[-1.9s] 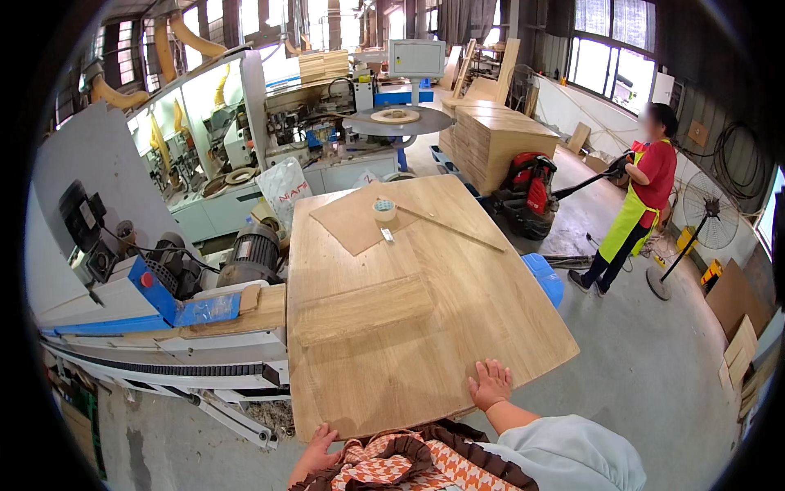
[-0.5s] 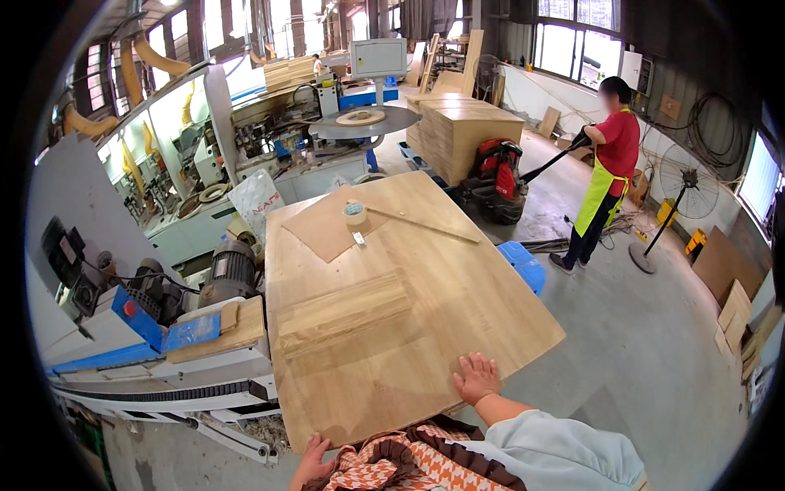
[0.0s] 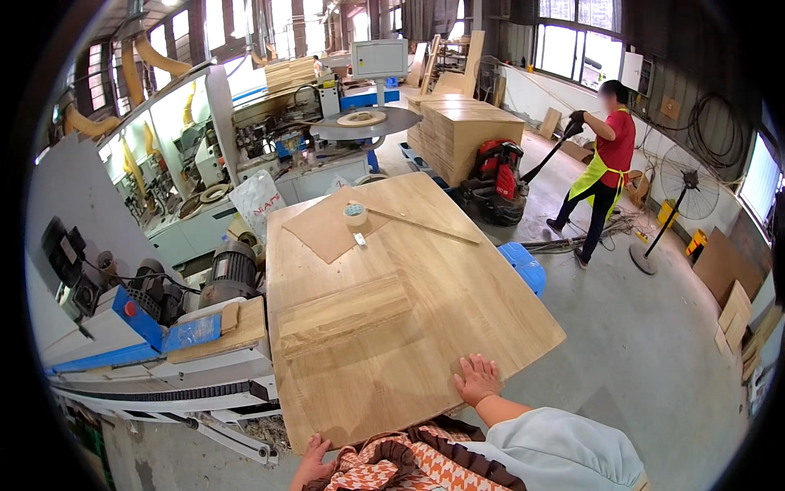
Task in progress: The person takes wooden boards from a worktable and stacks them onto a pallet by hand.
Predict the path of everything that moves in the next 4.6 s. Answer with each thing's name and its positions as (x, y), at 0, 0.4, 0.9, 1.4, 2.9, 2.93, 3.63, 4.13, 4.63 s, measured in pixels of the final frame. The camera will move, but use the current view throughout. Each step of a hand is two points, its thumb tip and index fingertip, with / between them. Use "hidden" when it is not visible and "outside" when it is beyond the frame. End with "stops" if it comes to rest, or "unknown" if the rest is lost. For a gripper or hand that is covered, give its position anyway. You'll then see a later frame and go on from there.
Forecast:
left hand: (334, 464)/(325, 439) (335, 464)/(325, 439) (334, 460)/(327, 439) (339, 465)/(329, 440) (338, 459)/(332, 439) (339, 459)/(333, 439) (345, 460)/(335, 440) (356, 450)/(345, 430) (357, 446)/(337, 424)
right hand: (458, 377)/(465, 360) (458, 378)/(466, 360) (458, 378)/(465, 360) (459, 379)/(466, 361) (459, 377)/(466, 360) (459, 377)/(467, 360) (462, 379)/(467, 360) (475, 364)/(476, 348) (452, 370)/(450, 353)

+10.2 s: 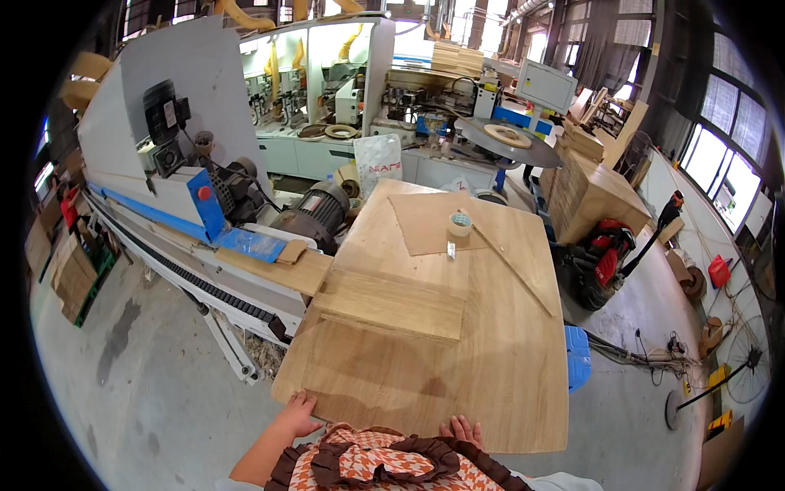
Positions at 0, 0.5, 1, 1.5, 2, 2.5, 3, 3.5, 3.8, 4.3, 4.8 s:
stack of light wooden boards: (391, 304) (391, 304) (391, 304) (391, 304) (391, 304) (392, 313) (392, 325) (386, 407) (384, 404) (390, 389) (380, 422)
right hand: (443, 446)/(441, 427) (441, 445)/(441, 426) (443, 445)/(441, 426) (444, 444)/(441, 427) (448, 435)/(448, 422) (488, 330)/(479, 332) (467, 334)/(468, 329) (467, 423)/(468, 414) (458, 415)/(461, 408) (463, 409)/(467, 384) (461, 445)/(467, 411)

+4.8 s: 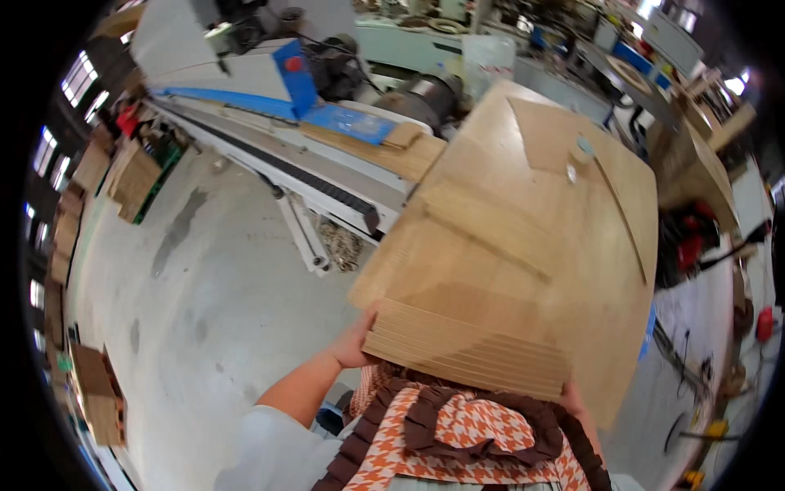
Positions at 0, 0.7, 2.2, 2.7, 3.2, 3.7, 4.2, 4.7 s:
stack of light wooden boards: (467, 351) (465, 358) outside outside outside outside outside outside
left hand: (388, 359)/(386, 305) (380, 345)/(385, 315) (469, 475)/(473, 461) outside (447, 488)/(447, 480) outside/(434, 490) outside/(428, 490) outside
right hand: (535, 398)/(551, 361) (531, 393)/(542, 361) outside outside outside outside outside outside

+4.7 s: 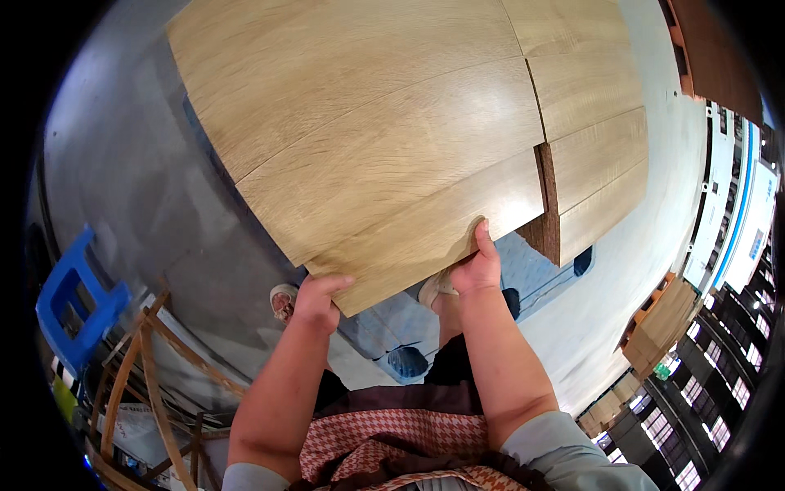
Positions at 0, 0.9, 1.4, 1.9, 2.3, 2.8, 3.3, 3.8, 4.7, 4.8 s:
left hand: (346, 277)/(348, 253) (278, 431)/(265, 419) outside/(239, 489) outside outside outside outside outside outside/(251, 485) outside/(259, 481)
right hand: (485, 221)/(469, 212) (385, 424)/(399, 388) (236, 487)/(226, 460) outside outside/(149, 482) outside/(160, 489) outside outside (445, 487)/(426, 448) (436, 484)/(413, 444)

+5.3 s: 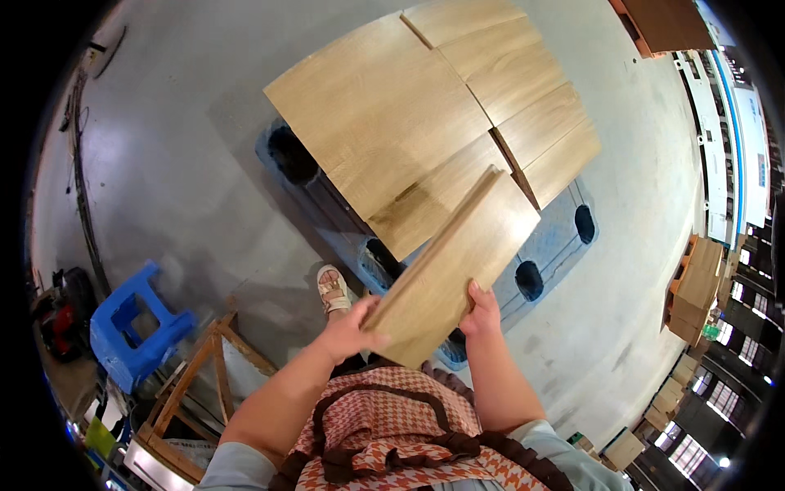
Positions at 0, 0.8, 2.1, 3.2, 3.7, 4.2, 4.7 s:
stack of light wooden boards: (454, 266) (444, 198) (470, 235) (459, 251) (465, 244) (466, 250) (461, 239)
left hand: (382, 330)/(378, 297) (384, 252)/(386, 236) (404, 256)/(400, 221) (388, 261)/(398, 223) (380, 255)/(397, 218) (386, 259)/(405, 220) unknown
right hand: (472, 282)/(468, 264) (462, 215)/(468, 209) (467, 272)/(462, 268) (455, 279)/(449, 278) (450, 271)/(445, 274) (451, 270)/(444, 273) (447, 260)/(441, 264)

